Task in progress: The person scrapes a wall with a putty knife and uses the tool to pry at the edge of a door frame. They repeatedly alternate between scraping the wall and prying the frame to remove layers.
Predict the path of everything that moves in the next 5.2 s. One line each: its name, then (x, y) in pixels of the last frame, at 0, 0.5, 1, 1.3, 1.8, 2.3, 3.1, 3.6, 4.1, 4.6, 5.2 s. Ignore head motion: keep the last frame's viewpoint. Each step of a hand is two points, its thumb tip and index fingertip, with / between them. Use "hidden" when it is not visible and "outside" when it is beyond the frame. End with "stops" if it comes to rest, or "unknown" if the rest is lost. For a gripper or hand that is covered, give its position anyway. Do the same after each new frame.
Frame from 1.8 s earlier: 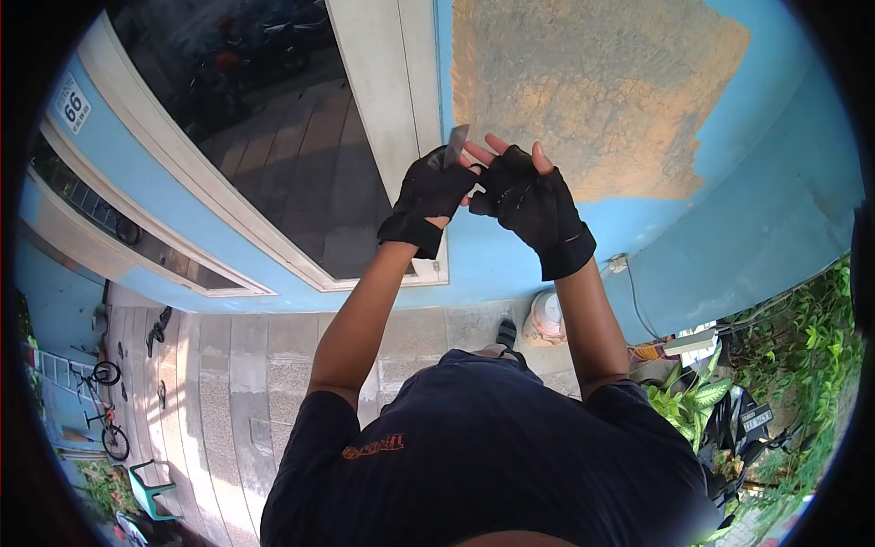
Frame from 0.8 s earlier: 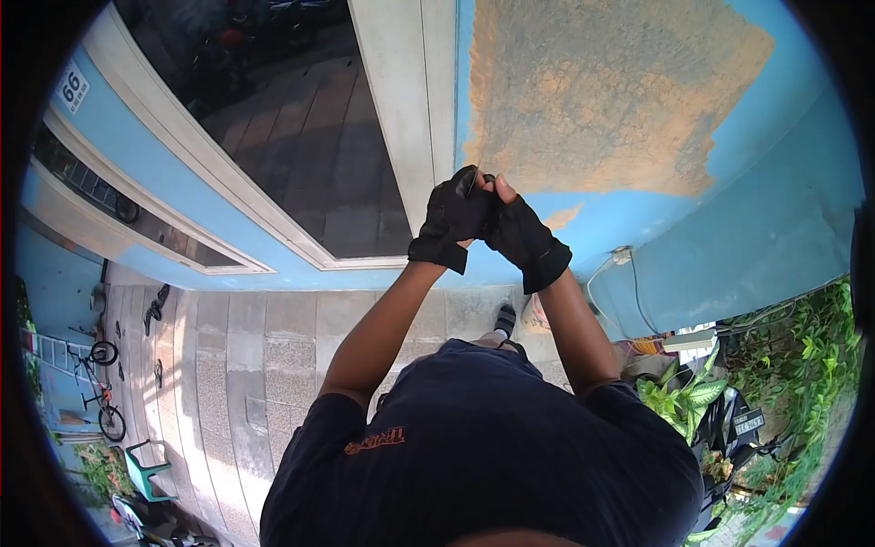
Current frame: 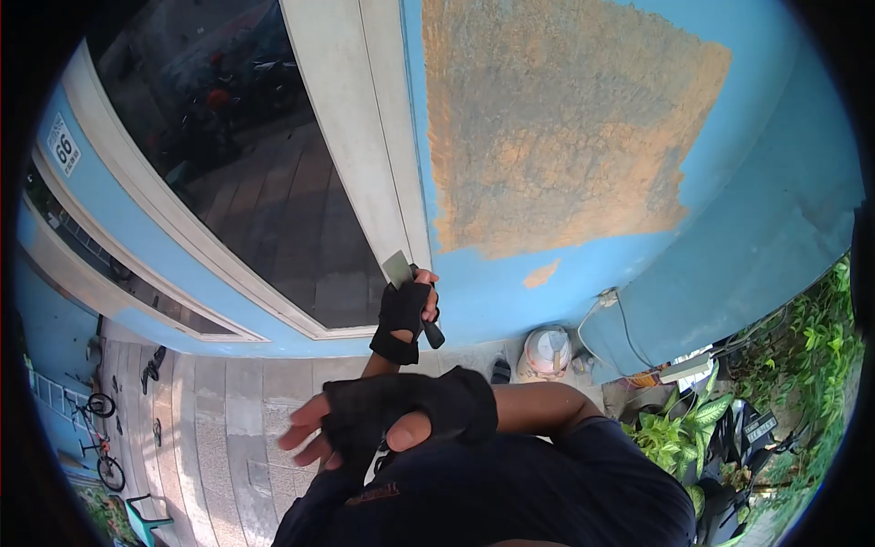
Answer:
black-handled putty knife: (416, 301) (410, 272) (426, 274) (435, 286) (417, 284) (424, 282) (401, 285) (436, 272) (510, 228) (526, 184) (491, 62)
left hand: (425, 272)/(432, 280) (440, 272)/(435, 275) (449, 272)/(447, 272) (467, 291)/(456, 281) (449, 287)/(436, 289) (445, 281)/(437, 282) (409, 252)/(418, 262) (434, 261)/(436, 242) (479, 247)/(483, 231) (460, 199)/(472, 190) (470, 12)/(489, 20)
right hand: (417, 432)/(307, 426) (483, 245)/(424, 245) (460, 251)/(425, 257) (451, 257)/(422, 257) (493, 230)/(446, 228) (497, 235)/(439, 237) (448, 277)/(426, 267) (444, 298)/(442, 292) (487, 252)/(485, 248) (527, 194)/(504, 200) (511, 57)/(503, 62)

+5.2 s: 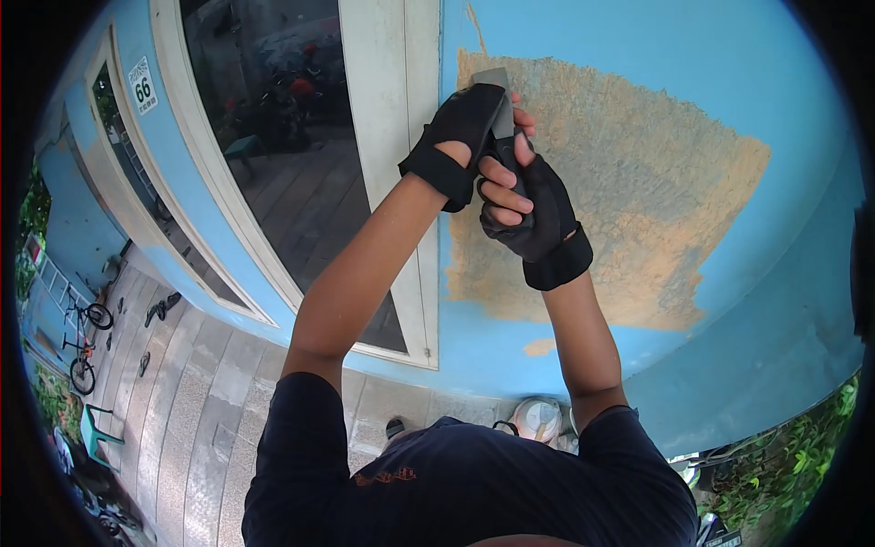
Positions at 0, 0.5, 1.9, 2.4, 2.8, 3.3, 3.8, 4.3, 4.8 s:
black-handled putty knife: (503, 138) (489, 110) (466, 124) (469, 107) (466, 123) stops
left hand: (493, 88)/(517, 96) (492, 64)/(509, 88) (480, 70)/(494, 100) (475, 58)/(497, 89) (476, 68)/(497, 98) (476, 67)/(491, 95) (475, 67)/(490, 95) (480, 63)/(493, 92) (473, 72)/(492, 102)
right hand: (519, 137)/(508, 142) (511, 110)/(505, 91) (482, 118)/(478, 102) (481, 102)/(479, 103) (483, 111)/(479, 102) (480, 112)/(480, 114) (476, 111)/(478, 93) (480, 112)/(478, 88) (478, 116)/(473, 105)

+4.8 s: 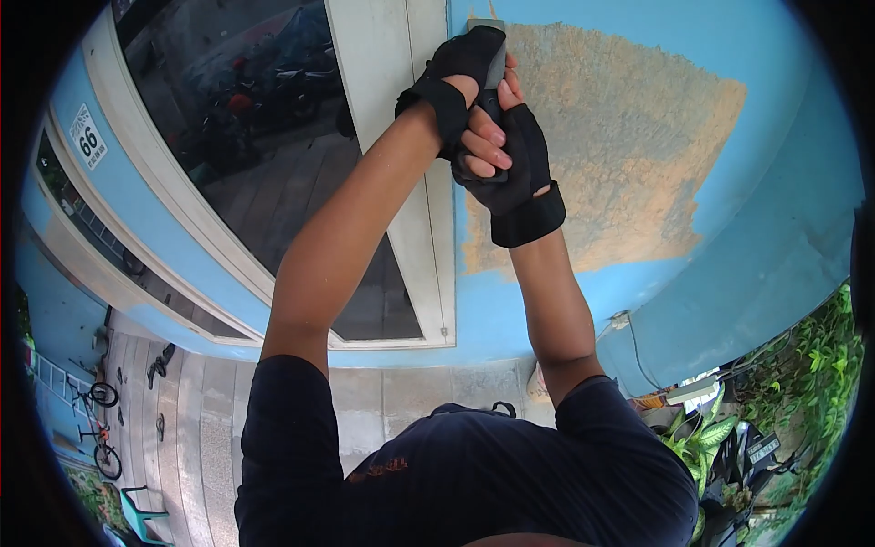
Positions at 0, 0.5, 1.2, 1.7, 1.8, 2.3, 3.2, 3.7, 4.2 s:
black-handled putty knife: (488, 92) (486, 85) (491, 80) (490, 77) (492, 85) (498, 109) (491, 99) (494, 86) (501, 96)
left hand: (489, 41)/(508, 70) (494, 31)/(506, 60) (496, 20)/(508, 49) (498, 18)/(510, 48) (497, 20)/(509, 50) (486, 50)/(507, 76) (491, 45)/(502, 57) (489, 35)/(502, 49) (494, 37)/(506, 51)
right hand: (510, 86)/(508, 75) (512, 82)/(515, 83) (513, 67)/(511, 51) (513, 67)/(510, 44) (514, 68)/(511, 45) (522, 112)/(523, 110) (519, 99)/(517, 94) (525, 86)/(527, 89) (530, 88)/(532, 89)

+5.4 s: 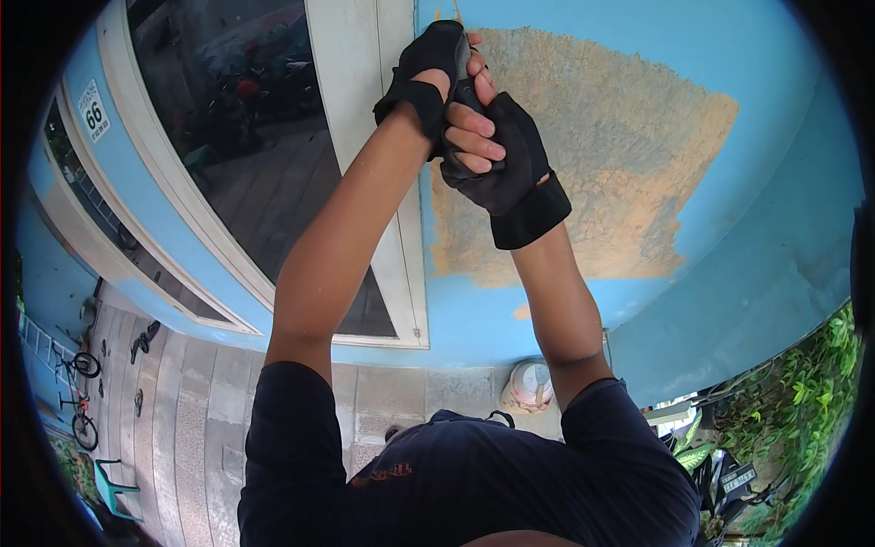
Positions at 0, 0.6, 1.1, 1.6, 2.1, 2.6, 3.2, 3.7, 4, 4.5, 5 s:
black-handled putty knife: (463, 83) (455, 91) (445, 85) (441, 87) (439, 97) (441, 85) (459, 78) (490, 265) (499, 251) (484, 88) (473, 89)
left hand: (456, 37)/(473, 48) (454, 42)/(468, 54) (446, 37)/(461, 49) (441, 35)/(459, 50) (444, 35)/(456, 50) (445, 31)/(459, 47) (459, 31)/(473, 47) (488, 227)/(505, 243) (494, 212)/(508, 233) (480, 46)/(501, 69) (471, 42)/(491, 60)

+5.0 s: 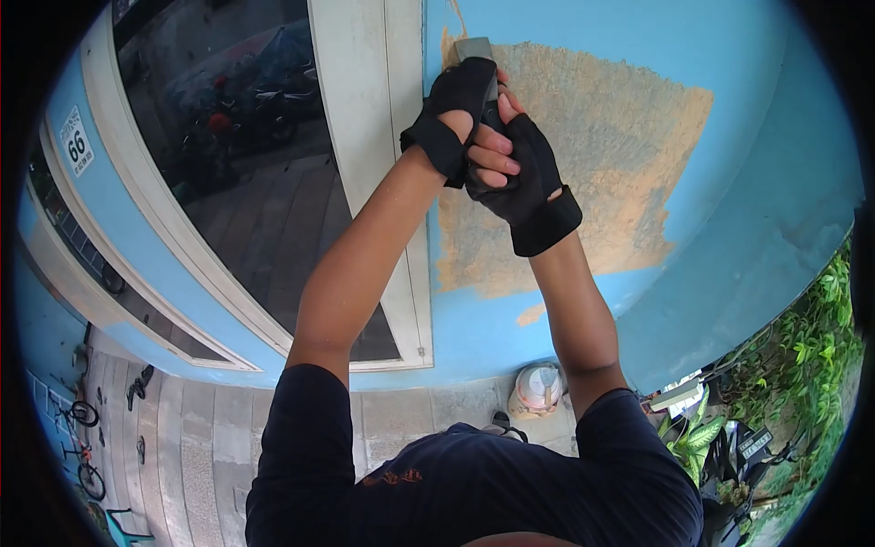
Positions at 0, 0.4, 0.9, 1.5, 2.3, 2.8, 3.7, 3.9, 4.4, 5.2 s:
black-handled putty knife: (488, 104) (485, 99) (486, 97) (488, 96) (488, 156) (537, 294) (635, 314) (625, 326) (655, 334) (640, 349)
left hand: (482, 58)/(498, 75) (481, 62)/(495, 79) (476, 54)/(495, 71) (485, 62)/(500, 80) (478, 110)/(492, 132) (485, 274)/(527, 282) (556, 324)/(593, 326) (566, 328)/(610, 328) (586, 332)/(614, 328) (617, 386)/(620, 348)
right hand: (507, 92)/(504, 83) (503, 95)/(502, 82) (502, 88)/(502, 79) (506, 92)/(501, 76) (507, 155)/(492, 130) (532, 301)/(518, 278) (617, 324)/(619, 296) (612, 336)/(614, 311) (648, 343)/(650, 316) (635, 362)/(627, 338)

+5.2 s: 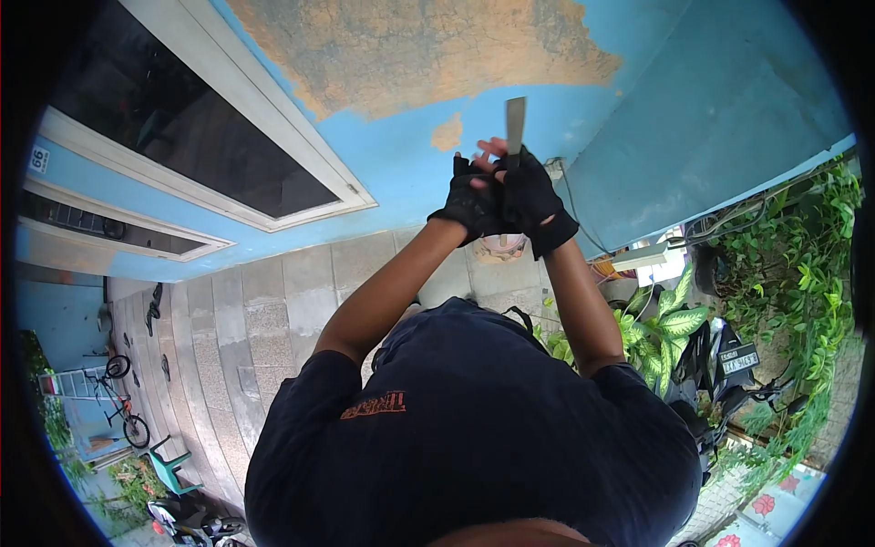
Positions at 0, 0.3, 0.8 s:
black-handled putty knife: (513, 156) (504, 172) (476, 181)
left hand: (515, 214)/(516, 165) (529, 226)/(527, 178) (471, 167)/(496, 172)
right hand: (502, 172)/(491, 140) (503, 190)/(483, 150) (477, 208)/(472, 208)

